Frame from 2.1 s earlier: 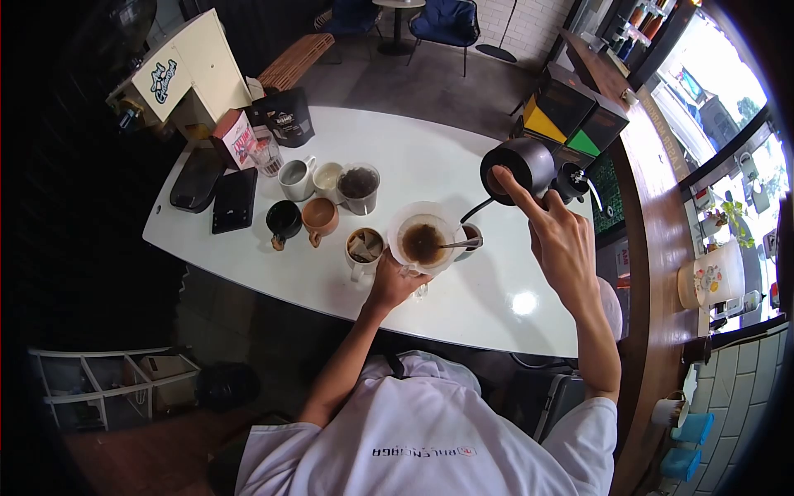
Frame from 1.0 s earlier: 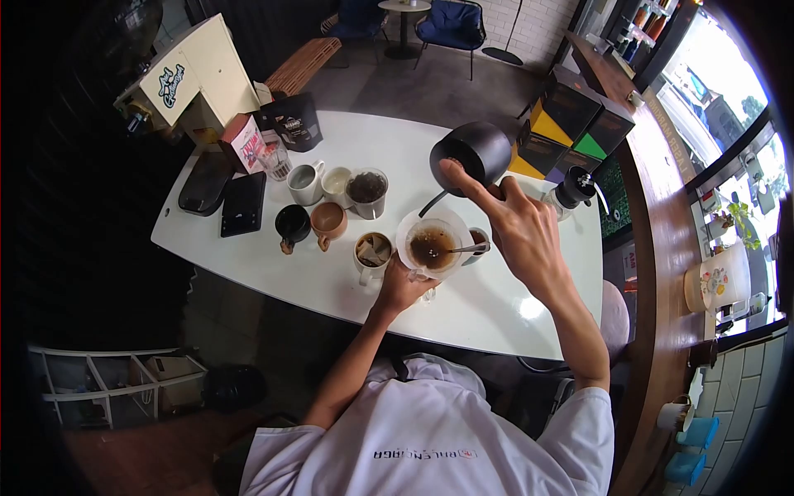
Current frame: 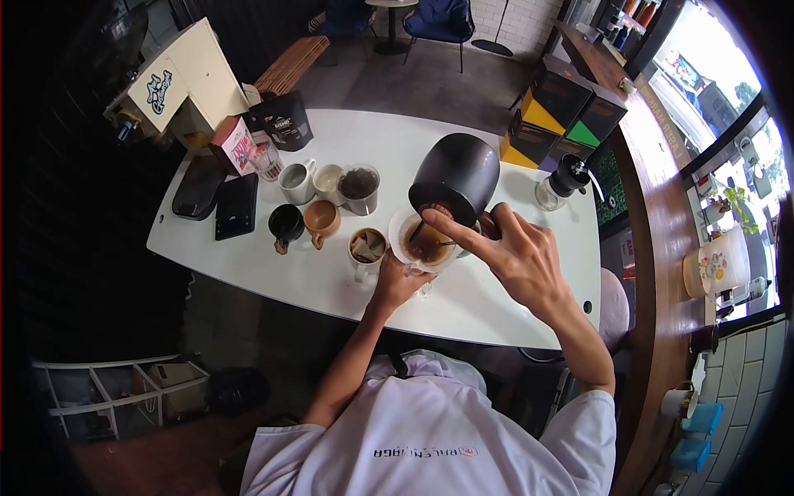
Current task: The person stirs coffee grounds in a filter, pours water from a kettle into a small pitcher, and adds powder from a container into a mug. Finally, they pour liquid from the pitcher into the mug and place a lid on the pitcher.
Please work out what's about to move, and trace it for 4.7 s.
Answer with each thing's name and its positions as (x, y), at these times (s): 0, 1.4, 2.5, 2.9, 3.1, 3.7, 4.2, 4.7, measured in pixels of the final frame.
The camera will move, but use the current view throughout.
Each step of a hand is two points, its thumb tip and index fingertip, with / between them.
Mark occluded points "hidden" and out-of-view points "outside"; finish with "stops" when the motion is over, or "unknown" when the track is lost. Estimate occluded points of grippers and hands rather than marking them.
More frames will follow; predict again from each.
black gooseneck pitcher: (455, 177) (462, 167) (497, 176) (504, 201) (524, 206) (532, 251) stops
round black lid with wooden knob: (438, 208) (446, 206) (487, 189) (512, 193) (535, 196) (536, 244) stops
left hand: (436, 269)/(420, 224) (436, 269)/(421, 225) (435, 268)/(424, 235) (441, 268)/(430, 239) (439, 268)/(429, 240) (435, 271)/(424, 240) (433, 274)/(419, 239) (433, 276)/(426, 248)
right hand: (487, 237)/(431, 215) (487, 233)/(434, 218) (523, 233)/(487, 183) (525, 236)/(520, 178) (539, 239)/(545, 185) (532, 272)/(548, 235) (525, 274)/(546, 242) (530, 258)/(537, 242)

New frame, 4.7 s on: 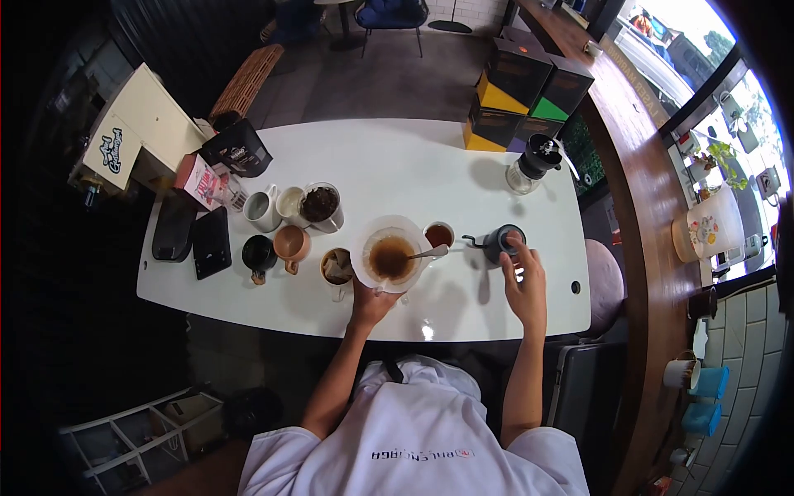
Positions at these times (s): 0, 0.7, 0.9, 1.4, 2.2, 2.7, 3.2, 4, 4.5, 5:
metal spoon: (428, 253) (422, 254) (412, 246) (417, 251) (419, 263) (422, 260) stops
left hand: (408, 285)/(396, 259) (411, 289)/(390, 255) (412, 290)/(393, 256) (413, 292)/(400, 261) (416, 292)/(403, 261) (414, 291)/(400, 260) (383, 303)/(355, 240) (366, 302)/(365, 274) (406, 361)/(413, 359) (495, 305)/(500, 309)
right hand: (503, 256)/(509, 237) (434, 249)/(432, 240) (432, 245)/(426, 233) (431, 250)/(429, 242) (438, 258)/(435, 255) (431, 260)/(437, 248) (428, 265)/(440, 245) (449, 266)/(456, 246) (506, 246)/(516, 236) (520, 235)/(532, 231)

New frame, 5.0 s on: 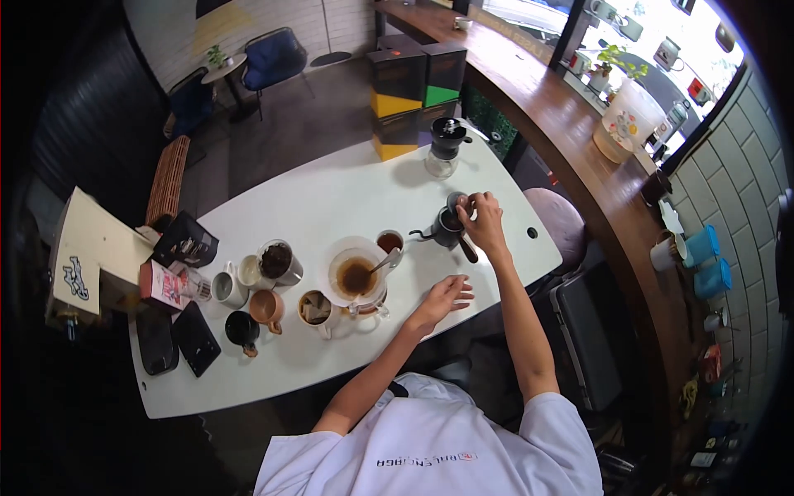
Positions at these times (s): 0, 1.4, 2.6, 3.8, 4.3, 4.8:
black gooseneck pitcher: (448, 227) (473, 213) (611, 417) (619, 428) (620, 434) (619, 440)
round black lid with wooden knob: (460, 205) (512, 257) stops
left hand: (464, 277)/(472, 280) (469, 228)/(479, 240) (606, 404)/(585, 418) (613, 422)/(600, 434) (614, 428)/(602, 439) (615, 432)/(603, 444)
right hand: (458, 209)/(467, 201) (528, 263)/(539, 258) (585, 494)/(583, 492) (617, 485)/(601, 488) (624, 480)/(645, 477) (610, 491)/(638, 471)

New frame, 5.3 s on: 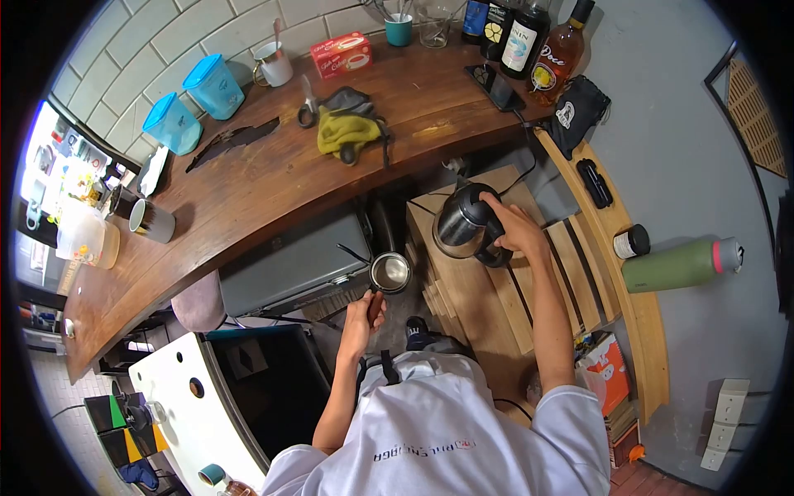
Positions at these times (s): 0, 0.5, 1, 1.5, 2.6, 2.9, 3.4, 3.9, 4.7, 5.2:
left hand: (367, 291)/(384, 308) (366, 292)/(383, 309) (364, 291)/(382, 307) (362, 290)/(380, 308) (355, 296)/(374, 315) (358, 297)/(376, 316) (361, 300)/(378, 320) (362, 298)/(379, 318) (364, 301)/(381, 320) (365, 306)/(383, 324)
right hand: (501, 244)/(482, 195) (502, 245)/(484, 197) (494, 239)/(487, 196) (496, 246)/(508, 206) (499, 247)/(518, 212) (499, 250)/(515, 208) (500, 253)/(489, 197) stops

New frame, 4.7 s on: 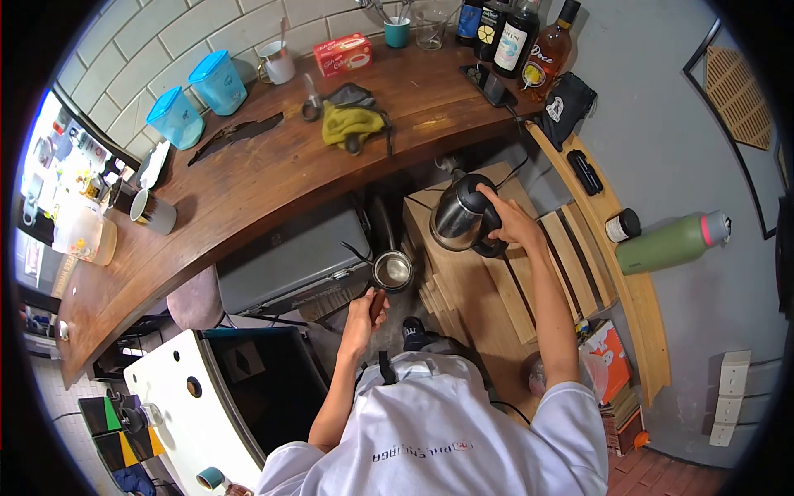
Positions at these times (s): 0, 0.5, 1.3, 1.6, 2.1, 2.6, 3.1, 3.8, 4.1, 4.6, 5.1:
black gooseneck pitcher: (392, 270) (393, 273) (388, 273) (381, 275) (388, 271) (368, 261) (348, 270) (341, 282) stops
steel and black electric kettle: (464, 213) (464, 213) (464, 213) (465, 211) (489, 199) (462, 239) (409, 269) (396, 275) (398, 274) stops
left hand: (369, 287)/(386, 306) (370, 291)/(388, 310) (377, 292)/(397, 303) (364, 293)/(382, 309) (371, 288)/(391, 306) (349, 280)/(368, 297) (333, 290)/(352, 305) (329, 302)/(350, 315) stops
right hand: (497, 241)/(480, 186) (491, 243)/(486, 185) (487, 231)/(490, 234) (491, 229)/(493, 230) (523, 218)/(524, 219) (510, 241)/(511, 240) (446, 257)/(453, 251) (424, 255)/(423, 249) (423, 256)/(425, 247) stops

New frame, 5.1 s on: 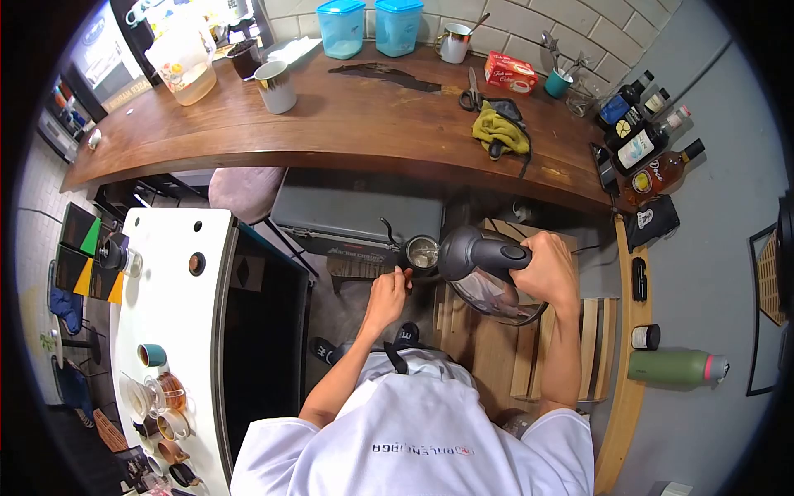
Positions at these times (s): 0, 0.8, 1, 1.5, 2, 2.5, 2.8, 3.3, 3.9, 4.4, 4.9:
black gooseneck pitcher: (419, 254) (423, 254) (423, 254) (425, 253) (426, 252) (428, 250) (429, 249) (435, 247) (446, 244) (468, 248) (462, 248)
steel and black electric kettle: (486, 273) (490, 274) (491, 274) (492, 273) (492, 274) (493, 271) (494, 269) (498, 267) (508, 263) (525, 272) (555, 260)
left hand: (399, 264)/(406, 287) (404, 264)/(410, 288) (404, 264)/(411, 288) (405, 262)/(412, 286) (407, 261)/(414, 285) (410, 259)/(417, 283) (411, 259)/(418, 283) (416, 255)/(421, 280) (425, 250)/(431, 276) (447, 253)/(447, 277) (441, 252)/(444, 278)
right hand: (519, 266)/(523, 262) (521, 268)/(524, 259) (522, 268)/(525, 259) (523, 265)/(527, 258) (522, 268)/(525, 260) (524, 267)/(527, 260) (526, 268)/(530, 262) (528, 266)/(532, 259) (541, 265)/(546, 261) (561, 290)/(563, 286) (574, 287)/(576, 288)

